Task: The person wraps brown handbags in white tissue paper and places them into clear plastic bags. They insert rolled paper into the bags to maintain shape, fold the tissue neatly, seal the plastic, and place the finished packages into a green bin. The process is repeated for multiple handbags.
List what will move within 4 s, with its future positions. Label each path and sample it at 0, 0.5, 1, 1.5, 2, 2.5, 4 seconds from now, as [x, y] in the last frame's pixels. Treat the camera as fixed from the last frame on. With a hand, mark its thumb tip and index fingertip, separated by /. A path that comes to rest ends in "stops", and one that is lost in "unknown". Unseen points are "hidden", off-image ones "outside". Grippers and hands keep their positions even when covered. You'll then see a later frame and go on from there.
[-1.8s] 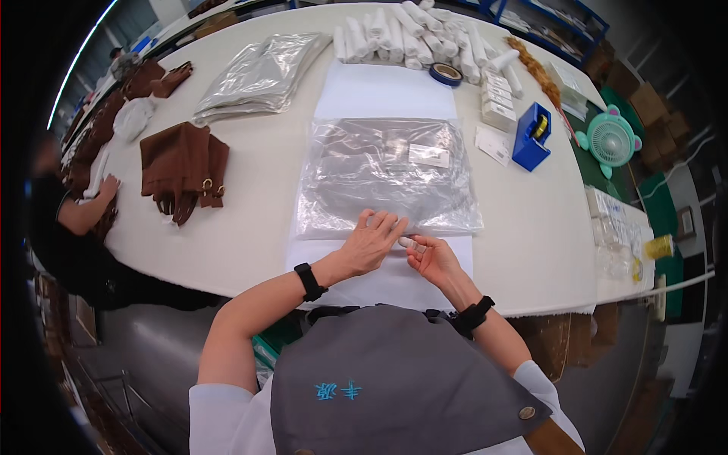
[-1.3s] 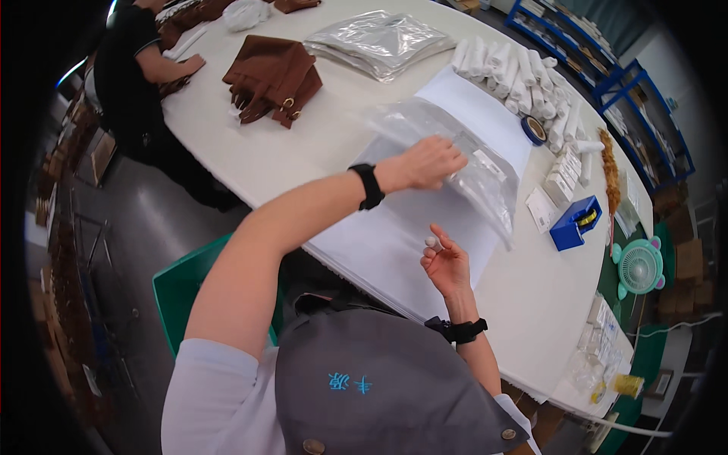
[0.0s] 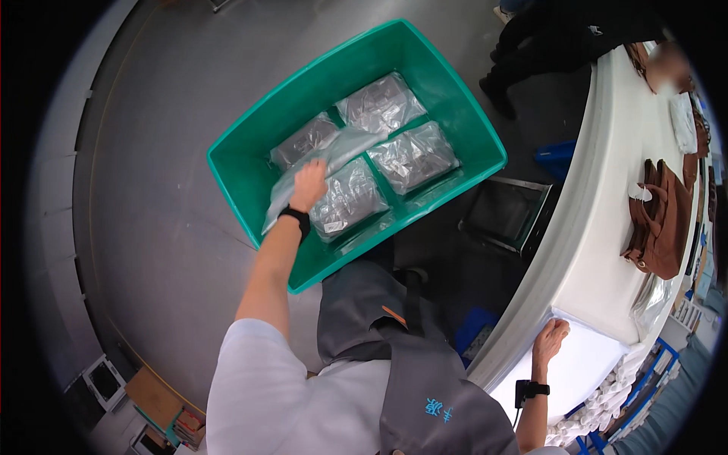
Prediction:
brown handbag: [665, 216] [665, 216] [665, 216] [642, 187] [641, 191] [652, 225] [588, 348]
left hand: [324, 182]/[324, 173] [418, 267]/[421, 265] [600, 215]/[598, 215] [612, 148]/[610, 142] [609, 158]/[607, 155] [620, 195]/[616, 193] [602, 298]/[597, 294]
right hand: [553, 320]/[555, 323] [546, 321]/[551, 318] [536, 348]/[542, 347] [520, 363]/[522, 364] [522, 353]/[524, 353] [528, 350]/[529, 350] [600, 362]/[602, 361]

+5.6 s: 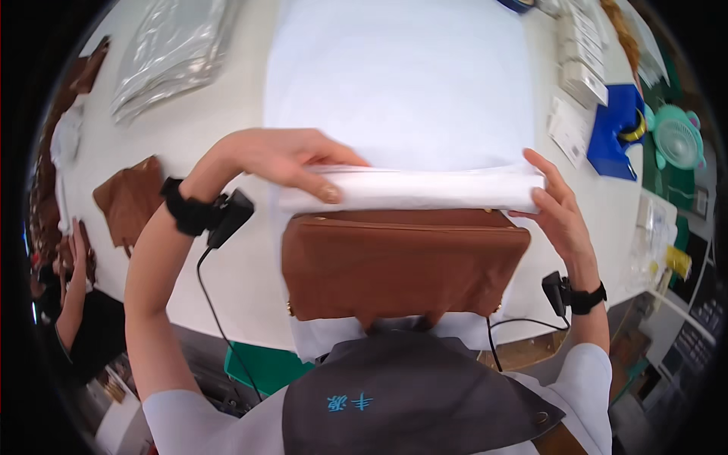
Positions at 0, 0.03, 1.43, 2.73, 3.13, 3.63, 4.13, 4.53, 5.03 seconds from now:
brown handbag: [400, 265] [400, 265] [398, 261] [405, 176] [407, 176] [410, 181] [408, 169] [405, 159] [406, 151]
white paper roll: [412, 189] [412, 191] [412, 210] hidden hidden hidden hidden hidden hidden
white tissue paper sheet: [400, 102] [400, 102] [400, 102] [400, 102] [400, 102] [400, 102] [392, 73] [388, 53] [405, 48]
left hand: [341, 202]/[366, 166] [337, 206]/[364, 173] [335, 231]/[337, 210] [415, 153]/[431, 106] [414, 180]/[426, 128] [416, 188]/[424, 132] unknown
right hand: [540, 183]/[529, 150] [536, 187]/[526, 154] [477, 230]/[490, 220] [471, 97]/[472, 92] [474, 91]/[475, 87] [472, 75]/[473, 53] [454, 39]/[433, 21] outside [514, 195]/[511, 169]

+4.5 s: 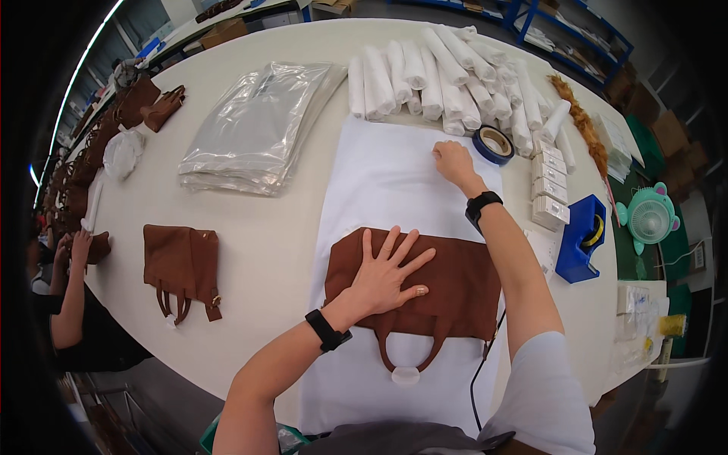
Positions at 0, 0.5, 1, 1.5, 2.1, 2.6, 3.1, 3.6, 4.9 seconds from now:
white tissue paper sheet: [404, 199] [412, 219] [423, 251] [421, 275] [409, 292] [416, 299] [416, 310] [405, 390] [410, 313]
left hand: [426, 289]/[431, 250] [430, 271]/[427, 233] [425, 264]/[428, 227] [342, 201]/[355, 188] [411, 262]/[425, 240] [413, 321]/[427, 292] unknown
right hand: [440, 156]/[438, 147] [487, 304]/[483, 286] [476, 316]/[470, 288] [472, 319]/[468, 291] [472, 323]/[452, 296] [464, 367]/[474, 341] [481, 390]/[492, 371] [484, 395]/[493, 367] [443, 281]/[451, 277]

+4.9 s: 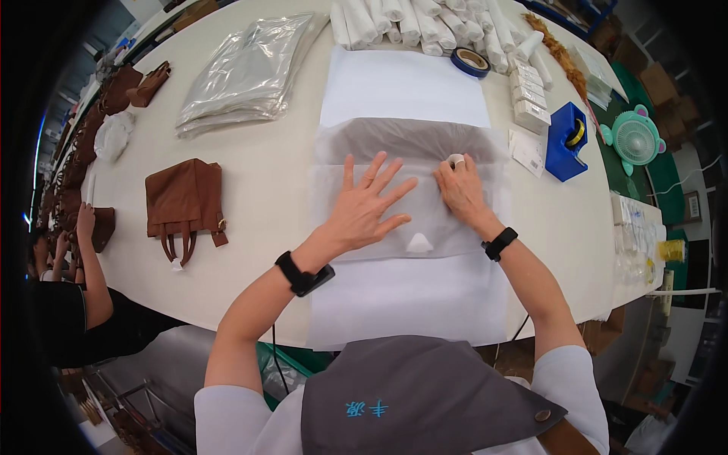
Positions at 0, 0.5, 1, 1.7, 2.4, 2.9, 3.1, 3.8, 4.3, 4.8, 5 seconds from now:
brown handbag: [409, 171] [409, 171] [409, 171] [409, 171] [409, 171] [409, 171] [409, 171] [409, 171] [409, 171] [409, 171] [419, 226]
white tissue paper sheet: [409, 191] [413, 190] [418, 189] [418, 192] [409, 189] [407, 191] [412, 188] [411, 180] [412, 182] [417, 226] [413, 248]
piece of clear tape: hidden hidden hidden [574, 163] [409, 162] [416, 170] [416, 170] hidden hidden hidden hidden
right hand: [436, 173]/[444, 170] [490, 238]/[497, 234] [465, 198]/[470, 174] [567, 171]/[565, 173] [422, 171]/[414, 159] [445, 147]/[453, 144] [448, 241]/[445, 245] [458, 234]/[450, 242] [441, 221]/[434, 227] [440, 277]/[437, 277] [431, 330]/[423, 326]

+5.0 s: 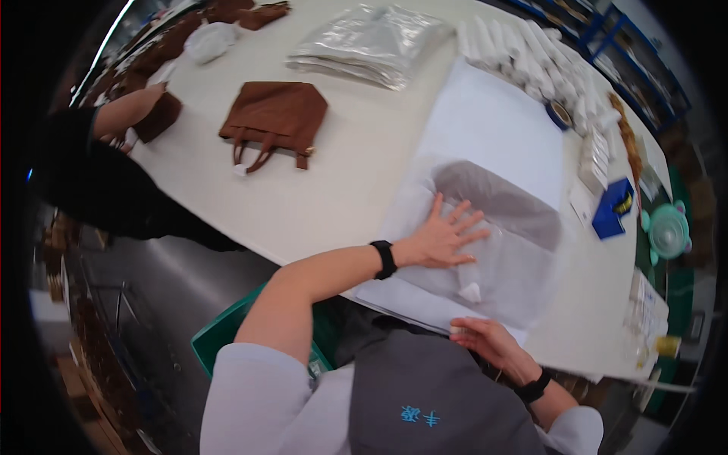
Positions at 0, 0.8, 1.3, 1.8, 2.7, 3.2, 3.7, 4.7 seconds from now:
clear plastic bag: [370, 43] [370, 43] [376, 44] [375, 42] [440, 68] [487, 110] [530, 56] [536, 100]
left hand: [473, 259]/[488, 231] [418, 135]/[414, 109] [388, 67]/[383, 63] [379, 47]/[378, 47] [483, 110]/[479, 103] [425, 97]/[431, 92] outside [500, 16]/[495, 17]
right hand: [470, 319]/[461, 315] [579, 250]/[583, 243] [587, 265]/[578, 264] [601, 252]/[596, 252] [488, 118]/[494, 126] [557, 140]/[556, 151] [657, 126]/[658, 123] [643, 141]/[634, 144]

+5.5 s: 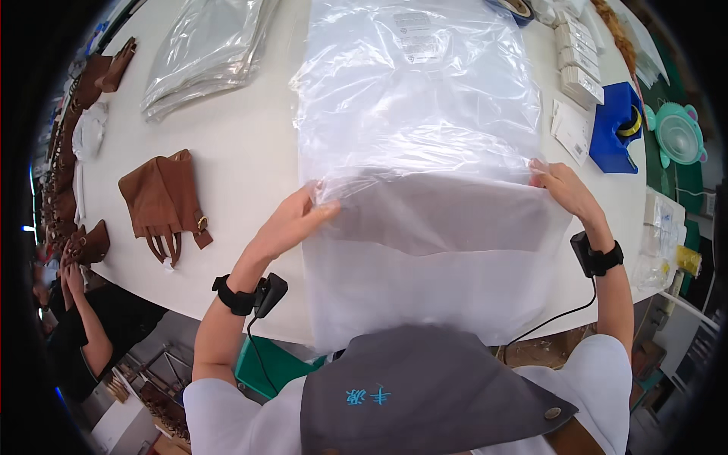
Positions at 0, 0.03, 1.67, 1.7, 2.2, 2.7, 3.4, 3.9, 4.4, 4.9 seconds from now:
brown handbag: [435, 227] [435, 229] [426, 237] [426, 237] [427, 242] [437, 142] [435, 106] stops
white tissue paper sheet: [432, 253] [435, 254] [423, 260] [423, 260] [424, 256] [437, 166] [437, 121] stops
clear plastic bag: [419, 97] [422, 98] [444, 154] [443, 154] [432, 218] [438, 177] [433, 160] [449, 160] [459, 191] [456, 176]
white barcode label: hidden hidden hidden hidden hidden [579, 144] [579, 144] [571, 156] [496, 252] [491, 110]
left hand: [334, 200]/[331, 197] [336, 203]/[334, 201] [314, 248]/[316, 238] [313, 248]/[315, 239] [308, 306]/[311, 293] [324, 252]/[332, 236] [384, 187]/[386, 145] [435, 254]/[453, 230] [478, 244]/[498, 221] [441, 243]/[446, 211]
right hand: [530, 161]/[542, 188] [533, 167]/[544, 192] [524, 269]/[535, 276] [522, 268]/[533, 278] [518, 319]/[511, 328] [536, 235]/[520, 246] [508, 164]/[520, 131] [556, 170]/[560, 159] [457, 256]/[468, 223] [439, 281]/[443, 253]

